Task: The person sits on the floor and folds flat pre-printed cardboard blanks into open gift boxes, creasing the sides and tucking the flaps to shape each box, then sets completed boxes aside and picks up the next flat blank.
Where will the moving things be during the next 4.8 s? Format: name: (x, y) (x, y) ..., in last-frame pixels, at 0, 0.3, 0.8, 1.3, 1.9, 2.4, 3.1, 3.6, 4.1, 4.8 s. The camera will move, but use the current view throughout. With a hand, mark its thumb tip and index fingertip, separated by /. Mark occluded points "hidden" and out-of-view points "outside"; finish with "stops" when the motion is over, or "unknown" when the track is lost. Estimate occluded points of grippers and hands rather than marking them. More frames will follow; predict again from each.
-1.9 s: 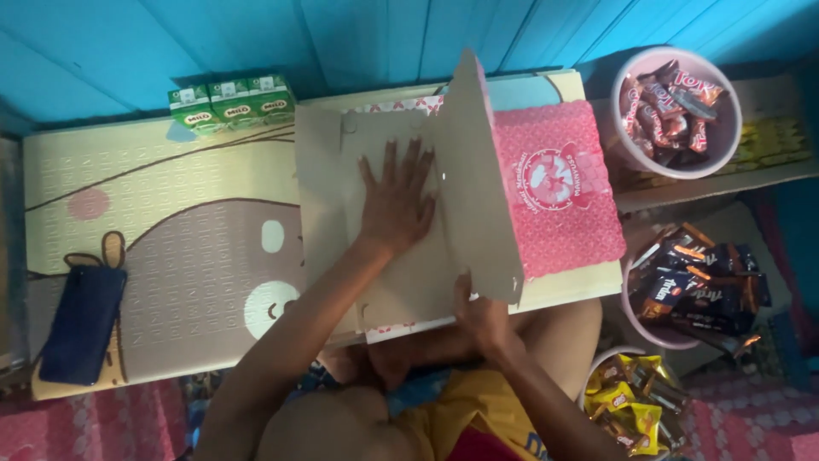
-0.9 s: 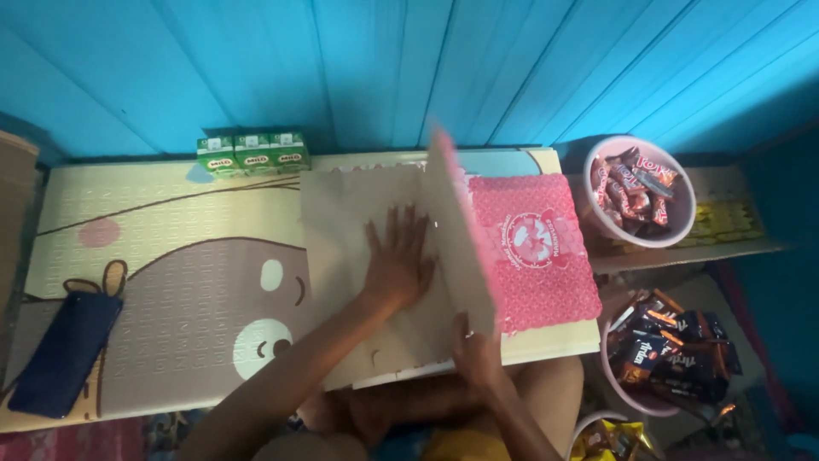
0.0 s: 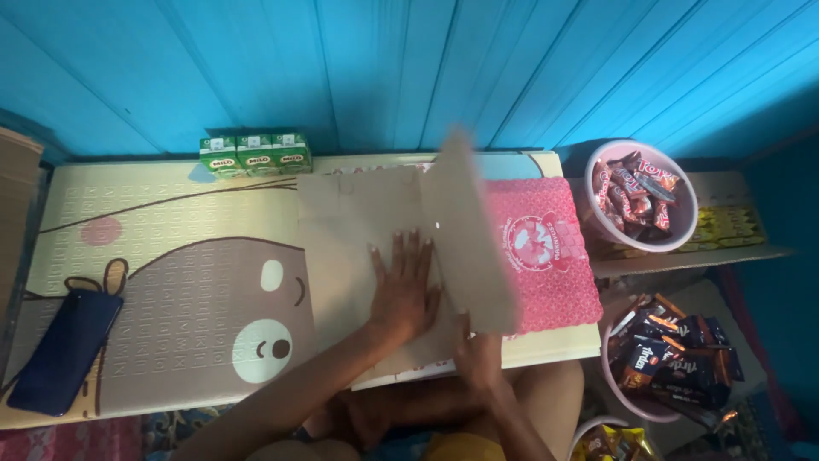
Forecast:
pink printed cardboard box blank: (429, 259) (442, 258) (414, 257) (442, 259) (429, 257) (448, 259) (431, 263) (436, 255) (435, 260) (430, 255)
left hand: (437, 292)/(426, 243) (442, 310)/(434, 260) (435, 322)/(434, 267) (445, 311)/(434, 261) (446, 303)/(434, 255) (429, 253)/(413, 201) (431, 260)/(414, 202) (437, 259)/(420, 213) (434, 262)/(419, 216) (441, 287)/(425, 242)
right hand: (466, 317)/(465, 322) (482, 305)/(473, 341) (447, 321)/(480, 270) (489, 294)/(477, 324) (472, 293)/(485, 287) (496, 299)/(498, 302) (463, 310)/(464, 288) (477, 306)/(475, 291) (475, 301)/(473, 292) (475, 301)/(473, 285)

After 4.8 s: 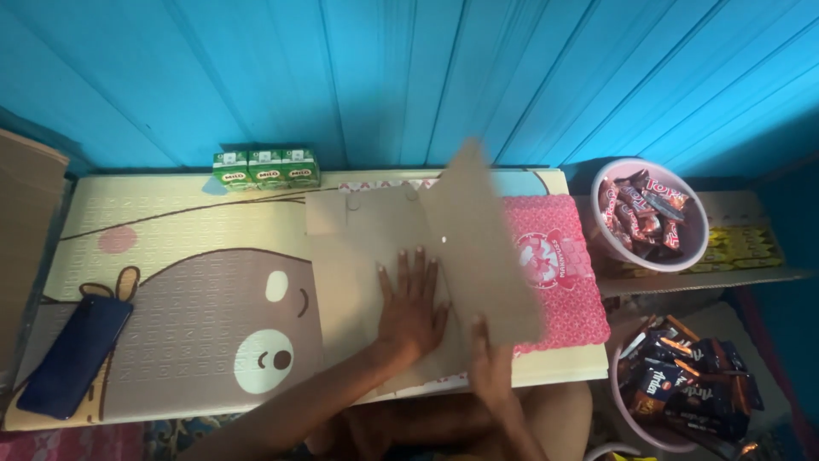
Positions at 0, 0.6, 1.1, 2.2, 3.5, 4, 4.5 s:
pink printed cardboard box blank: (435, 275) (445, 276) (438, 276) (438, 277) (432, 265) (430, 281) (435, 321)
left hand: (446, 308)/(431, 262) (451, 329)/(439, 277) (452, 337)/(438, 284) (449, 337)/(435, 282) (358, 262)/(355, 250) (356, 260)/(346, 254) (344, 271)/(366, 267)
right hand: (479, 323)/(478, 307) (499, 314)/(486, 347) (485, 322)/(483, 317) (471, 329)/(469, 334) (478, 251)/(489, 248) (467, 254)/(485, 250) (481, 272)/(476, 255)

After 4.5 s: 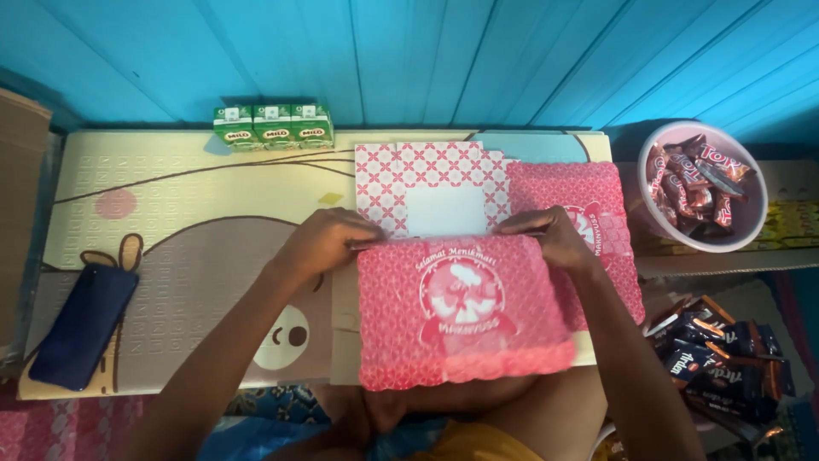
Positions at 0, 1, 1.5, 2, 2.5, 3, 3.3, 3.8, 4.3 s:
pink printed cardboard box blank: (454, 301) (445, 304) (443, 294) (452, 246) (441, 239) (435, 257) stops
left hand: (357, 243)/(381, 240) (348, 248)/(378, 243) (352, 245)/(381, 230) (367, 225)/(357, 208) (331, 270)/(305, 222) (296, 384)/(294, 366) (245, 427)/(261, 397) outside (245, 428)/(258, 383)
right hand: (506, 249)/(501, 230) (514, 252)/(506, 241) (507, 247)/(502, 230) (502, 216)/(520, 200) (526, 225)/(550, 184) (400, 440)/(390, 434) (303, 454)/(294, 440) outside (374, 447)/(396, 447)

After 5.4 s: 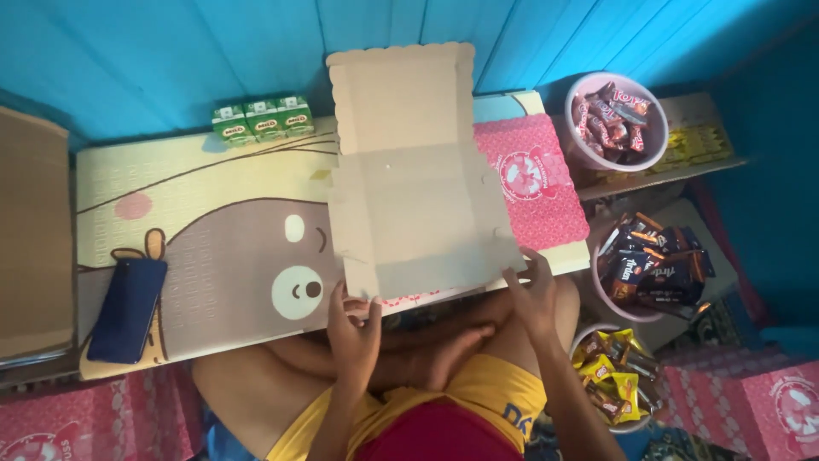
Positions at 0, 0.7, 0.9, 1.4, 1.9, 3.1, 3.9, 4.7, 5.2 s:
left hand: (379, 305)/(353, 280) (402, 292)/(370, 262) (399, 280)/(365, 256) (398, 274)/(362, 252) (397, 274)/(360, 252) (347, 264)/(338, 265) (365, 263)/(371, 265) (378, 264)/(374, 265) (376, 263)/(375, 265)
right hand: (505, 272)/(522, 251) (481, 279)/(504, 235) (481, 272)/(500, 233) (478, 267)/(497, 232) (481, 268)/(500, 233) (383, 263)/(386, 261) (386, 259)/(389, 259) (387, 260)/(390, 260) (381, 261)/(383, 260)

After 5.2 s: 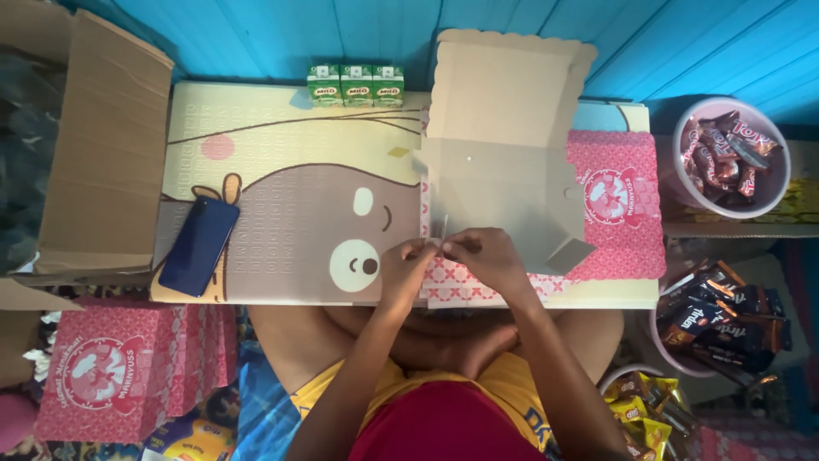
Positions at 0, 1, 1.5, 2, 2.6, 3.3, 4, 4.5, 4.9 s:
dark blue smartphone: (198, 246) (198, 246) (198, 246) (198, 246) (198, 246) (198, 246) (198, 246) (203, 245) (329, 292)
left hand: (439, 247)/(434, 247) (438, 246)/(433, 248) (435, 247)/(431, 250) (434, 247)/(427, 250) (432, 252)/(428, 251) (440, 250)/(432, 250) (331, 230)/(305, 215) (245, 228)/(194, 217) (300, 341)/(342, 285)
right hand: (446, 247)/(446, 246) (445, 248)/(445, 243) (447, 248)/(444, 243) (450, 250)/(445, 239) (452, 253)/(446, 243) (449, 245)/(442, 240) (442, 244)/(442, 222) stops

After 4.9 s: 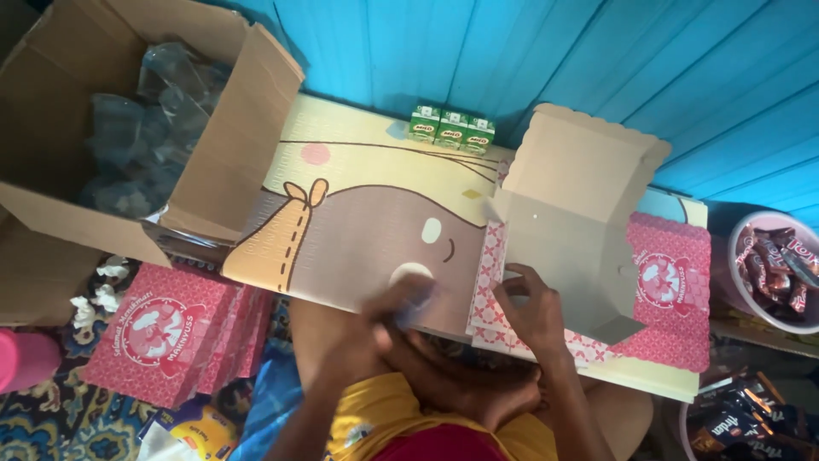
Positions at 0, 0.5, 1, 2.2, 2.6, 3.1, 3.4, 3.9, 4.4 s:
dark blue smartphone: (404, 301) (501, 398) (452, 326) (290, 223) stops
left hand: (387, 333)/(425, 296) (454, 409)/(544, 386) (459, 354)/(474, 317) (487, 294)/(470, 264) (498, 291)/(481, 264) (501, 296)/(486, 270) (498, 296)/(485, 272) (494, 296)/(483, 273) (495, 298)/(487, 279)
right hand: (496, 289)/(508, 268) (494, 291)/(505, 267) (494, 292)/(503, 269) (489, 318)/(512, 270) (601, 328)/(643, 299) (652, 342)/(674, 337) (647, 338)/(665, 332) (637, 338)/(650, 328) (627, 341)/(639, 328)

